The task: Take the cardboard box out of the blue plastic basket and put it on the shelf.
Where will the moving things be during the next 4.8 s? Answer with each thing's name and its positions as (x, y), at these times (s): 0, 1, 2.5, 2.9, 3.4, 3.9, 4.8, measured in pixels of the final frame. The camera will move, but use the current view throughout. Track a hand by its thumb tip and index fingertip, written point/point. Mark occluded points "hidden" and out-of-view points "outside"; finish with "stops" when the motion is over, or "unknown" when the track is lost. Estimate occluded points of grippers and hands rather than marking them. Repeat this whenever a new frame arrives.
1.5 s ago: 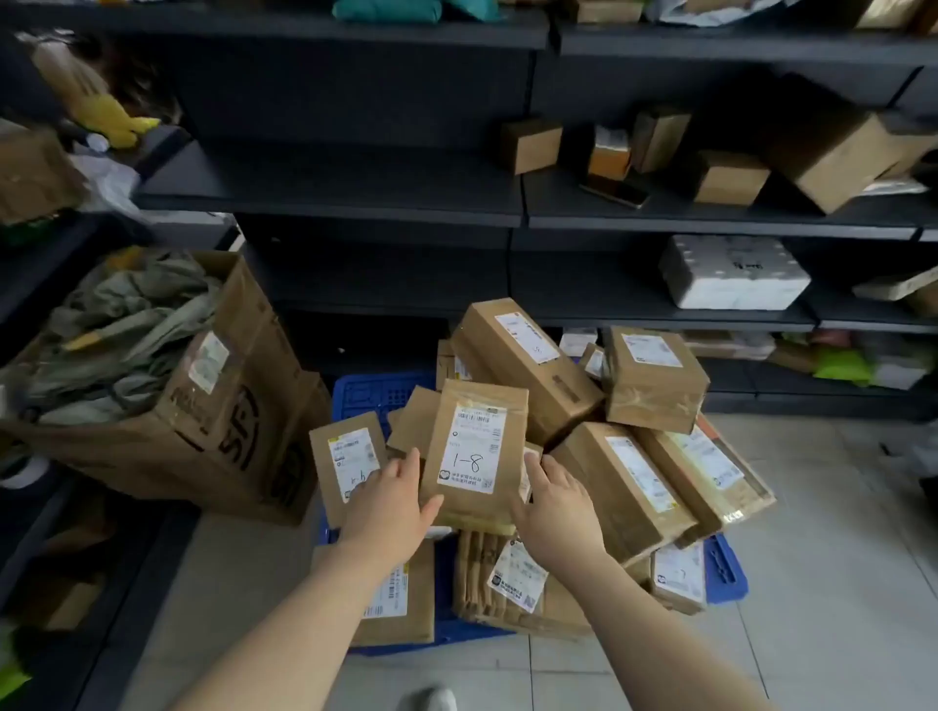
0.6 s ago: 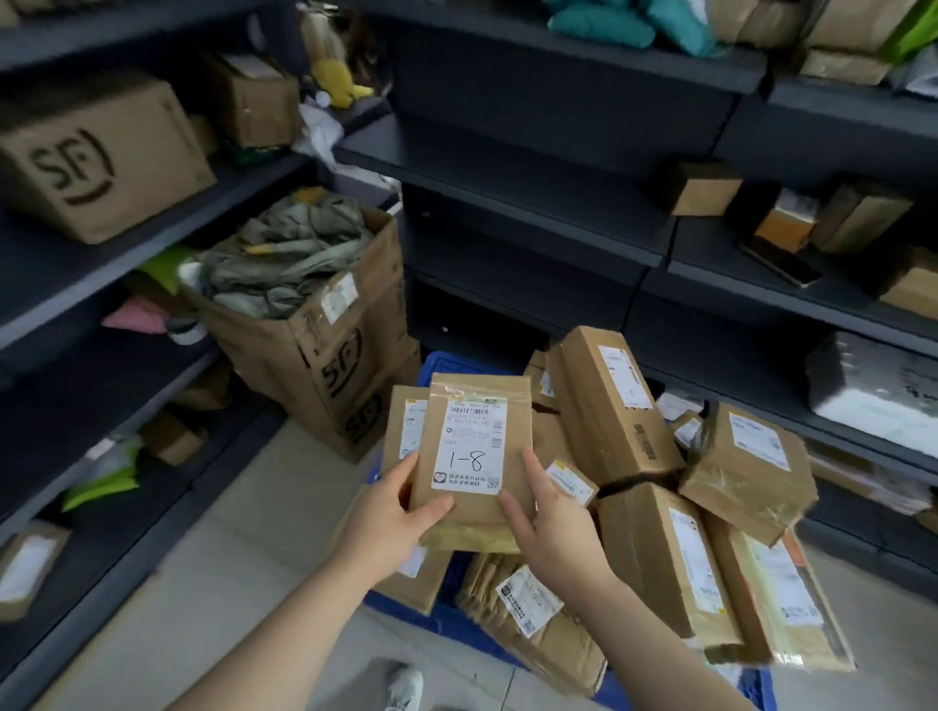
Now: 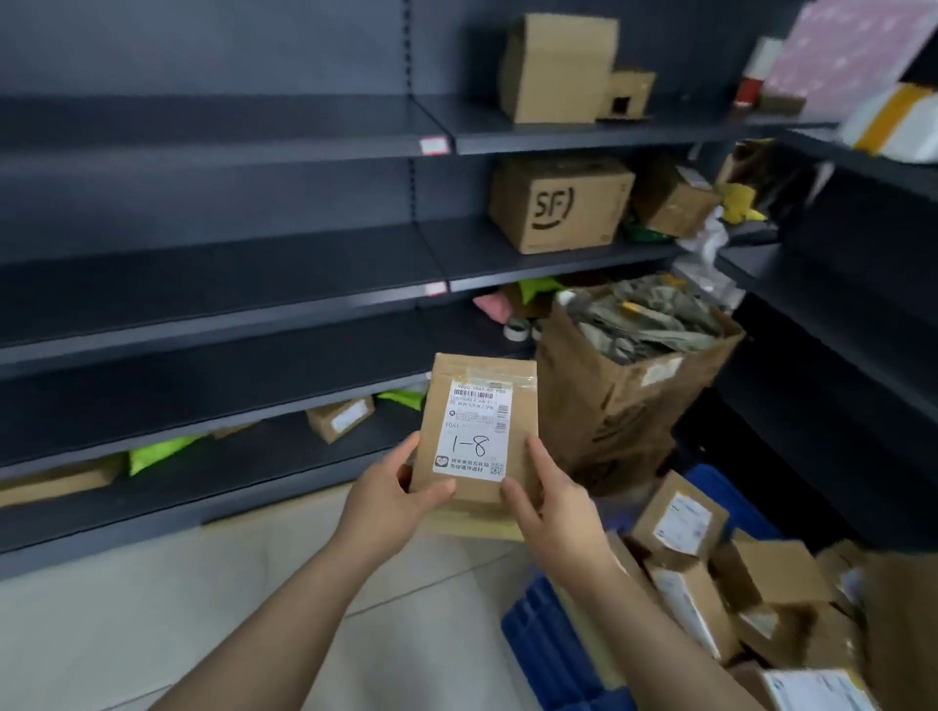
cardboard box with 1-8 on its label and yellowish tape: (476, 440) outside outside outside outside outside hidden
left hand: (459, 485)/(429, 428) outside outside outside outside outside/(3, 417) outside
right hand: (502, 476)/(531, 418) outside outside outside/(0, 400) outside (41, 439)/(84, 419) outside

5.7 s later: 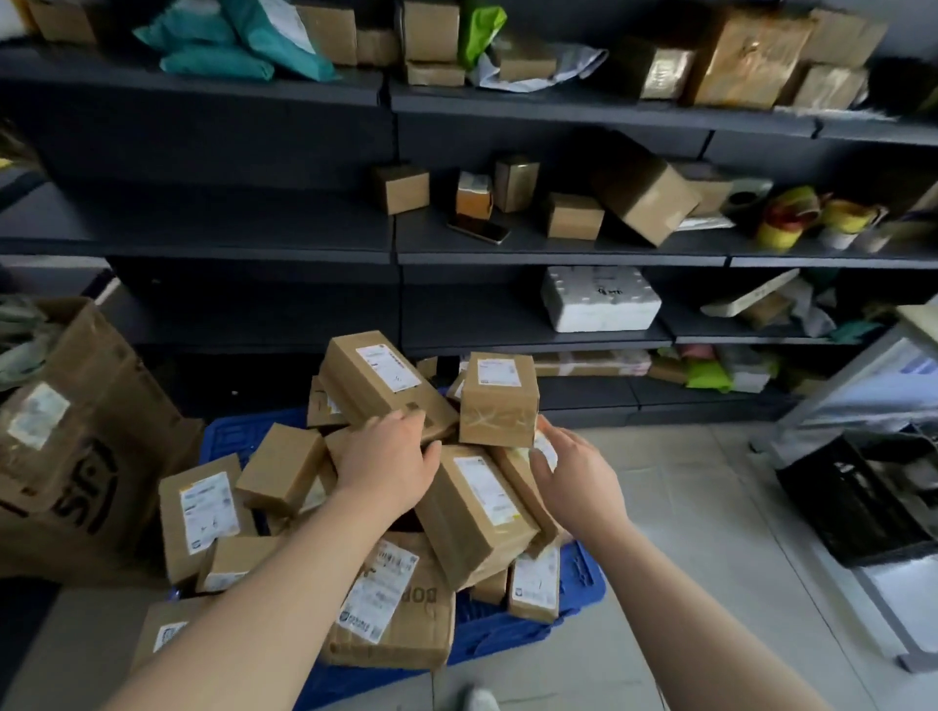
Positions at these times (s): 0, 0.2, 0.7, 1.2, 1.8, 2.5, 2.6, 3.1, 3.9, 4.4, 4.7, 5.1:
cardboard box with white label and 1-8 written on its edge: (498, 397) (498, 397) (502, 385) (499, 380) (472, 371) (328, 389) (259, 422) outside hidden hidden hidden hidden
left hand: (440, 431)/(423, 403) (464, 389)/(442, 371) (481, 371)/(457, 363) (479, 387)/(464, 375) (454, 393)/(432, 373) (313, 426)/(275, 407) (249, 463)/(204, 446) outside unknown
right hand: (534, 442)/(536, 417) (549, 395)/(552, 388) (534, 376)/(537, 379) (525, 389)/(527, 380) (503, 389)/(509, 367) (376, 400)/(383, 364) (318, 424)/(324, 379) outside unknown

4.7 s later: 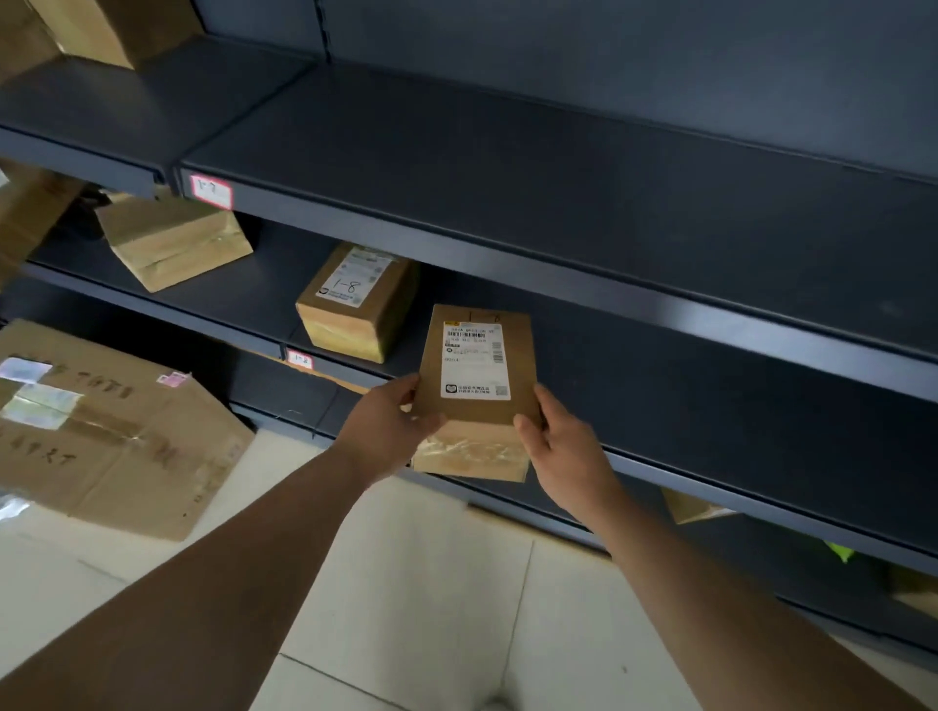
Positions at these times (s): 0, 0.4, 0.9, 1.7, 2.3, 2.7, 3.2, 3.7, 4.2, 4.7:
cardboard box with white label and 1-8 written on its edge: (473, 390) (461, 338) (462, 322) (467, 334) stops
left hand: (443, 414)/(433, 377) (437, 361)/(424, 332) (433, 342)/(423, 328) outside unknown
right hand: (517, 413)/(523, 377) (493, 357)/(503, 329) (492, 349)/(497, 331) outside unknown

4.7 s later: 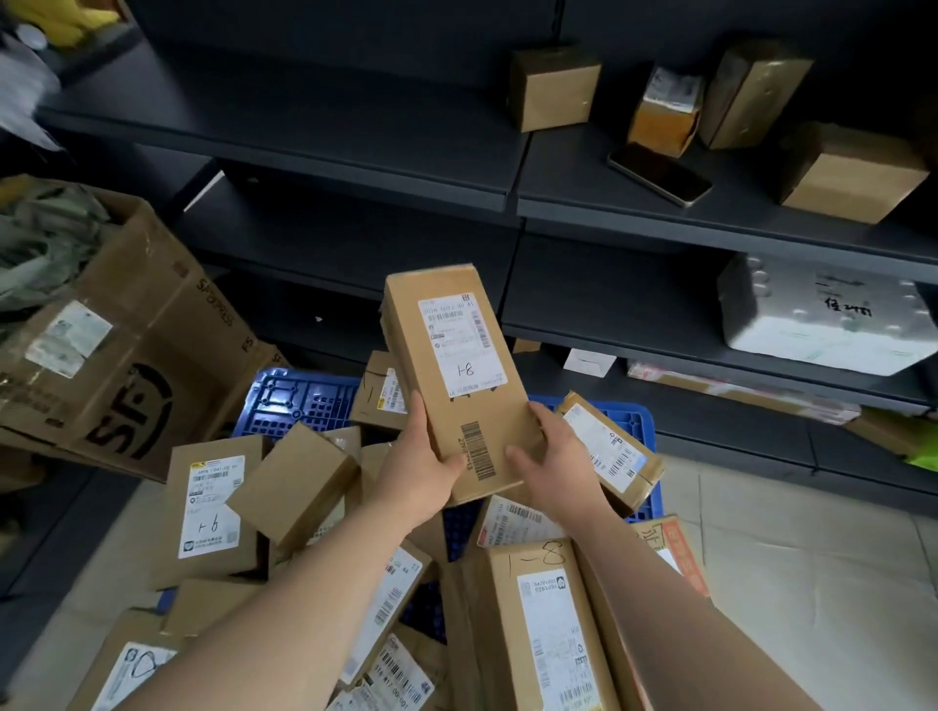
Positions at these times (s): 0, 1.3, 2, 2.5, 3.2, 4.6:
long cardboard box with printed barcode: (459, 378) hidden hidden outside outside outside

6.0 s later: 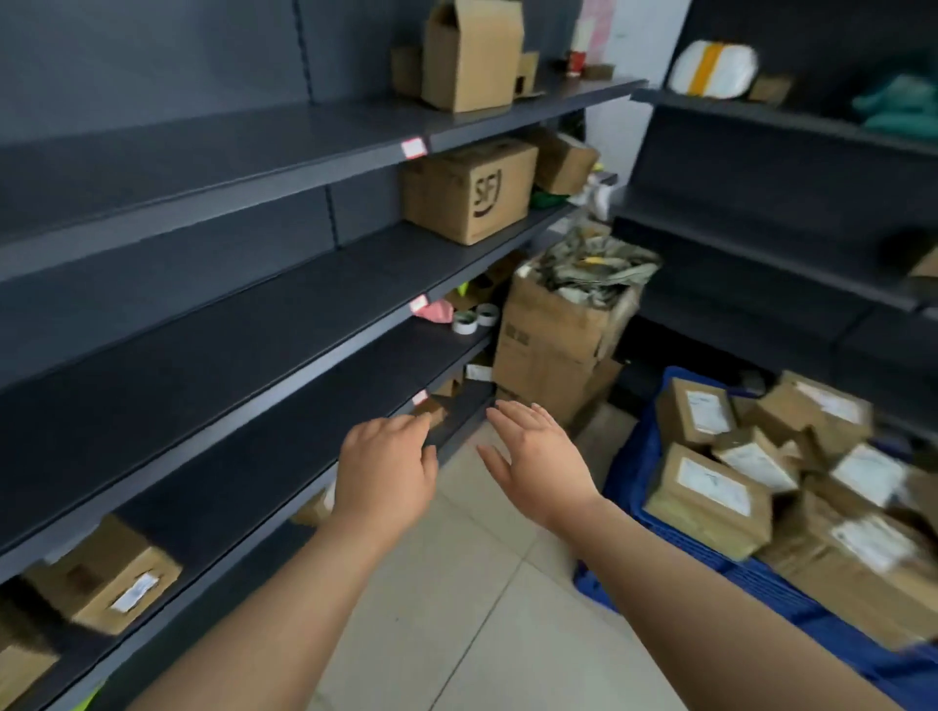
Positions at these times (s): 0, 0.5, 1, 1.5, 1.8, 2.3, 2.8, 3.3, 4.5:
left hand: (428, 449)/(426, 420) (893, 444)/(870, 407) outside outside outside outside outside outside outside
right hand: (478, 440)/(485, 404) outside outside outside outside outside outside outside outside

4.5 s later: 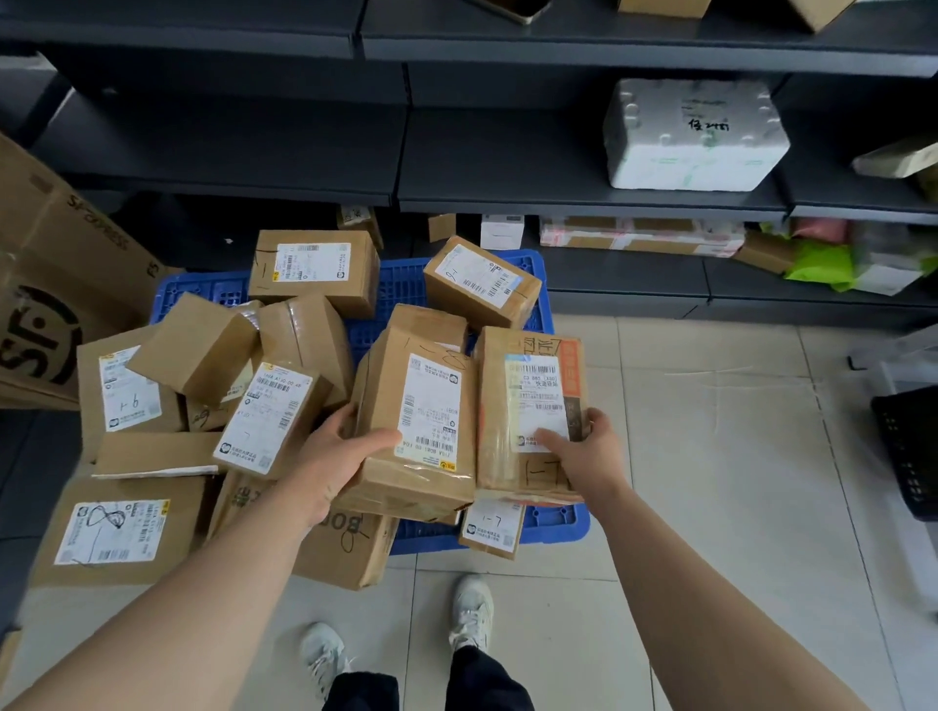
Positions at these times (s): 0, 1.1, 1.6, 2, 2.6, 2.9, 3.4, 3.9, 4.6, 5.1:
taped cardboard box with white and yellow label: (416, 422) (308, 409) outside outside outside outside outside outside outside outside
flat cardboard box with orange stripe: (529, 412) (449, 413) (434, 400) (434, 400) hidden hidden hidden hidden hidden hidden
left hand: (404, 438)/(367, 403) (290, 443)/(245, 397) outside outside outside outside outside outside outside outside
right hand: (539, 433)/(572, 416) (439, 425)/(463, 373) (120, 412)/(84, 385) outside outside outside outside outside outside outside

